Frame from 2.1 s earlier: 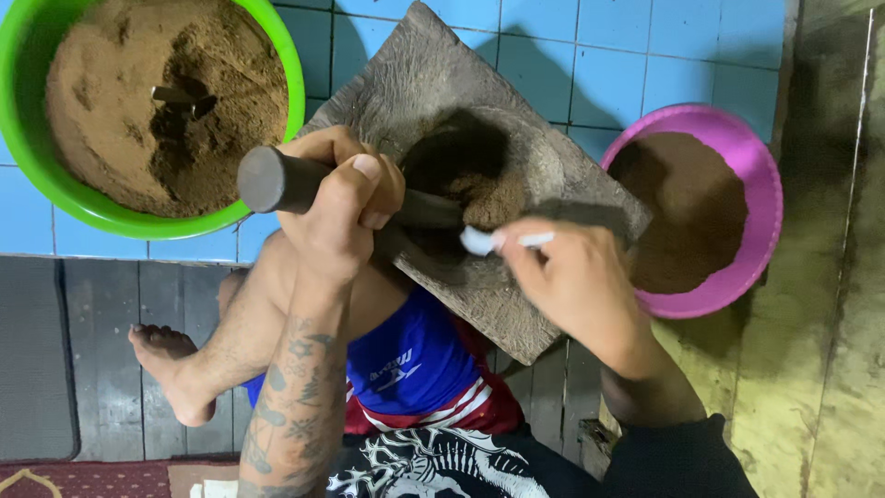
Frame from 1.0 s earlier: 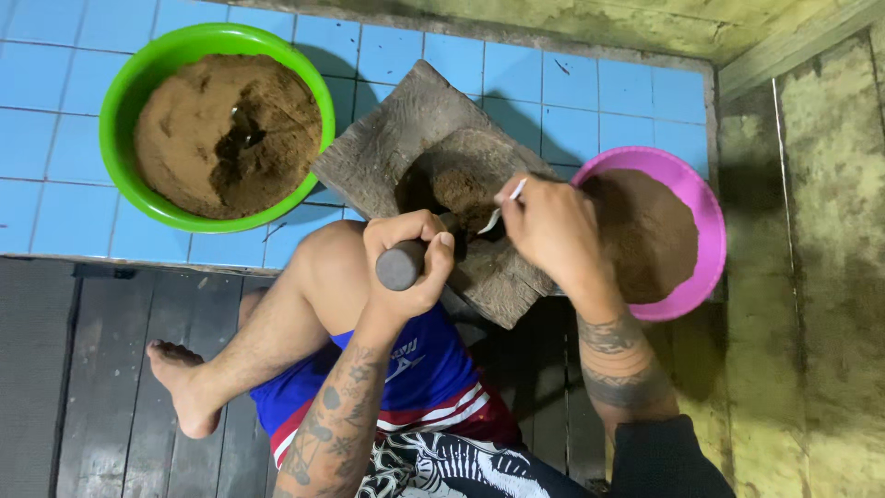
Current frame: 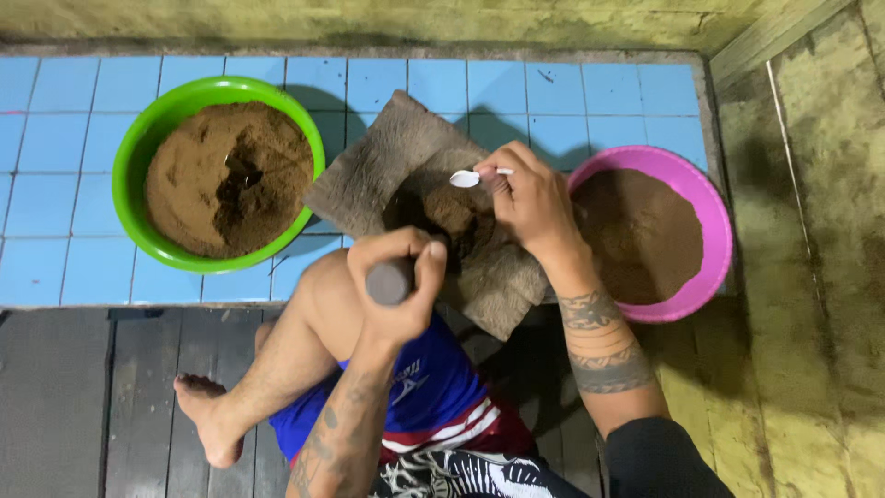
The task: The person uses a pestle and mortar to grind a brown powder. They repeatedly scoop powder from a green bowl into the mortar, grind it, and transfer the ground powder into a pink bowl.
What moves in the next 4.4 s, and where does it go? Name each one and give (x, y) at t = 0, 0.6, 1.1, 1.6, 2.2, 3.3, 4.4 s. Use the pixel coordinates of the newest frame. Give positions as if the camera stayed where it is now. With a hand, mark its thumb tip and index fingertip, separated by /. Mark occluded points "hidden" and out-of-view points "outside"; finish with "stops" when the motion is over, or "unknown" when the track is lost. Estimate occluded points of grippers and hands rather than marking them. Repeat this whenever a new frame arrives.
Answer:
dark cylindrical pestle: (394, 278) (406, 276) (392, 294) (380, 305) (368, 338) (402, 256) (366, 260)
small white plastic spoon: (478, 176) (477, 192) (460, 204) (448, 211) (457, 199) (497, 183) (469, 183)
left hand: (435, 240)/(423, 284) (451, 247)/(441, 280) (440, 259)/(422, 301) (433, 261)/(408, 312) (428, 292)/(391, 330) (435, 225)/(425, 258) (403, 230)/(408, 261)
right hand: (479, 168)/(484, 176) (468, 184)/(483, 193) (458, 204)/(463, 212) (466, 211)/(456, 219) (461, 192)/(463, 204) (499, 162)/(502, 179) (490, 178)/(471, 183)

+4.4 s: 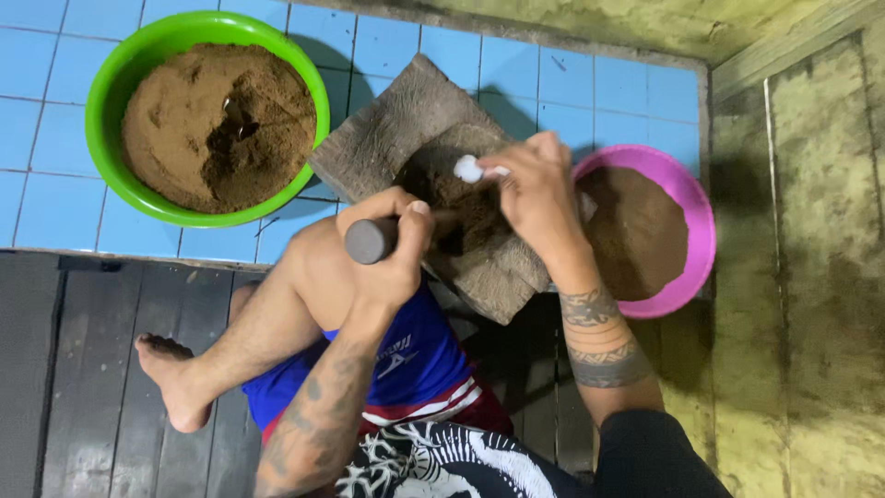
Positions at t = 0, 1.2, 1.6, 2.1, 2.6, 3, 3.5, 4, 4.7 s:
dark cylindrical pestle: (379, 237) (398, 259) (398, 260) (396, 263) (394, 266) (394, 267) stops
small white plastic spoon: (480, 170) (485, 225) (494, 208) (512, 202) (513, 203) (518, 171) (466, 126) (514, 180) (488, 179)
left hand: (420, 209)/(422, 242) (435, 220)/(418, 260) (433, 221)/(414, 261) (435, 223)/(419, 260) (433, 225)/(416, 263) (436, 228)/(419, 265) stops
right hand: (502, 168)/(482, 170) (479, 222)/(484, 223) (494, 206)/(496, 205) (515, 193)/(514, 199) (511, 196)/(513, 202) (532, 168)/(520, 168) (480, 129)/(464, 131) (522, 182)/(513, 184) (489, 173)/(481, 180)

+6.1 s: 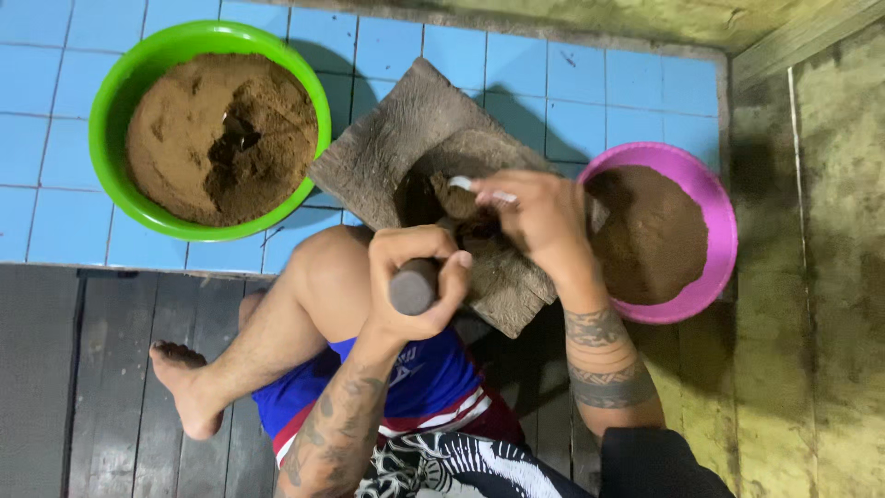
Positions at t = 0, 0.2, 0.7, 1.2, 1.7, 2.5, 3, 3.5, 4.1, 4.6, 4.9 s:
dark cylindrical pestle: (416, 284) (414, 335) (365, 343) (412, 330) (422, 330) (409, 282) (426, 264) (423, 268) (415, 271) (398, 260) (417, 271)
small white plastic spoon: (478, 188) (477, 203) (472, 201) (471, 207) (479, 209) (481, 177) (464, 170) (486, 151) (465, 168) (504, 199) (495, 189)
left hand: (463, 253)/(446, 288) (483, 291)/(446, 340) (474, 279)/(458, 316) (479, 282)/(453, 331) (480, 281)/(448, 332) (456, 250)/(440, 284) (471, 234)/(447, 272) (469, 236)/(444, 274) (461, 244)/(444, 279) (446, 232)/(437, 269) (463, 238)/(441, 274)
right hand: (496, 196)/(475, 191) (482, 197)/(477, 206) (472, 197)/(473, 213) (481, 211)/(470, 215) (479, 207)/(473, 223) (496, 191)/(474, 184) (490, 174)/(458, 177) (499, 138)/(484, 152) (480, 158)/(458, 177) (521, 200)/(530, 218) (492, 176)/(500, 189)

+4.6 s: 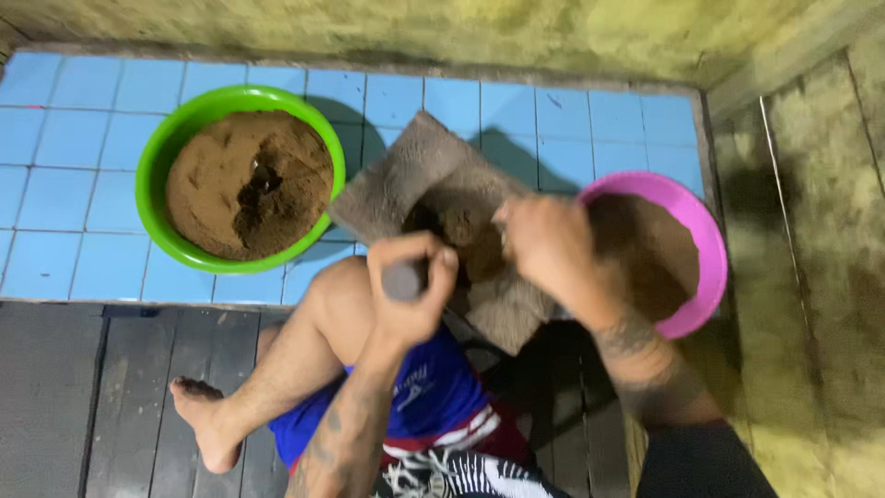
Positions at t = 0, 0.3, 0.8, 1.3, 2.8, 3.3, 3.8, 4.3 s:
dark cylindrical pestle: (405, 278) (422, 288) (442, 291) (431, 304) (427, 315) (440, 301) (429, 317) (422, 344)
small white plastic spoon: (499, 225) (490, 217) (480, 223) (476, 227) (478, 233) (453, 219) (475, 232) (458, 219)
left hand: (446, 252)/(439, 285) (461, 258)/(444, 290) (482, 274)/(457, 297) (472, 281)/(446, 311) (483, 285)/(454, 322) (486, 278)/(461, 305) (482, 285)/(457, 322) (481, 301)/(449, 343)
right hand: (514, 225)/(524, 242) (486, 205)/(495, 217) (475, 214)/(476, 222) (465, 213)/(473, 231) (469, 227)/(474, 236) (441, 201)/(443, 216) (468, 224)/(480, 240) (449, 216)/(456, 225)

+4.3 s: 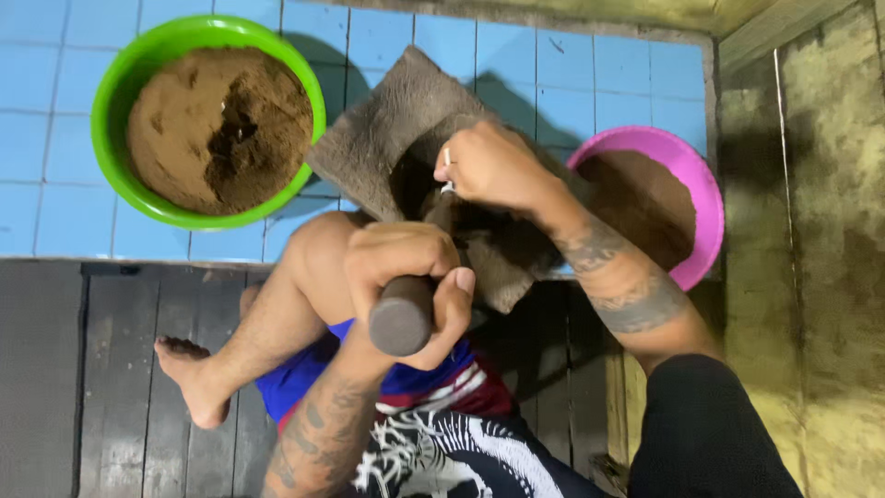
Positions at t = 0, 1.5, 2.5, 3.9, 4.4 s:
dark cylindrical pestle: (405, 307) (407, 307) (396, 284) (394, 258) (420, 285)
small white plastic spoon: (448, 176) (466, 188) (473, 191) (447, 179) (448, 179)
left hand: (469, 261)/(435, 306) (465, 264)/(429, 307) (460, 243)/(429, 288) (447, 229)/(428, 267) (470, 243)/(441, 285)
right hand: (438, 172)/(446, 182) (461, 181)/(458, 196) (473, 184)/(464, 199) (440, 180)/(440, 190) (444, 190)/(445, 200)

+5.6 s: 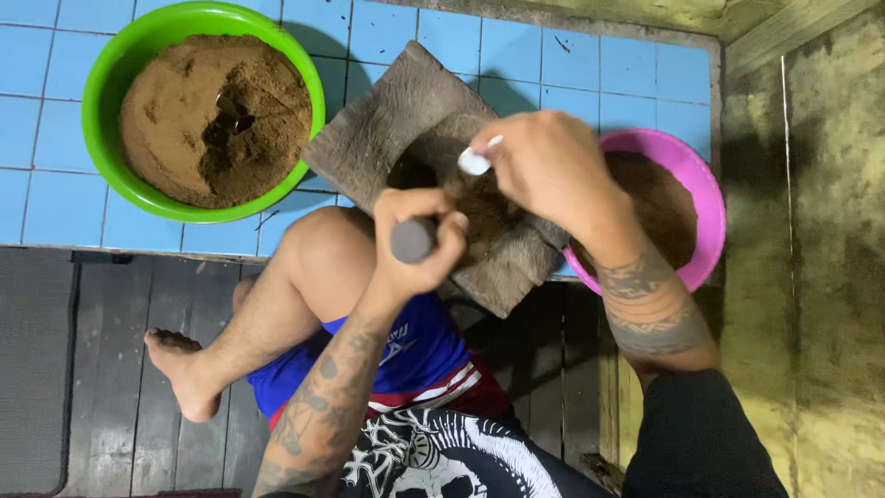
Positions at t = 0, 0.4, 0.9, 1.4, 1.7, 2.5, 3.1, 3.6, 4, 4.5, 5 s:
dark cylindrical pestle: (413, 238) (409, 253) (424, 287) (408, 278) (408, 273) (378, 250) (378, 255) stops
small white plastic spoon: (480, 156) (468, 182) (463, 177) (467, 173) (436, 168) (493, 168) (496, 171) (468, 168) (485, 181) (500, 179) (506, 193)
left hand: (459, 216)/(442, 242) (461, 224)/(437, 261) (476, 253)/(450, 290) (470, 242)/(446, 286) (460, 240)/(443, 276) (429, 221)/(407, 260) (426, 224)/(409, 261) stops
right hand: (488, 148)/(476, 163) (464, 168)/(470, 181) (461, 163)/(458, 174) (465, 167)/(463, 175) (439, 160)/(422, 168) (497, 164)/(490, 162) (503, 162)/(498, 166) (478, 164)/(471, 169) (499, 186)/(496, 189) (513, 175)/(506, 176) (519, 191)/(511, 190)

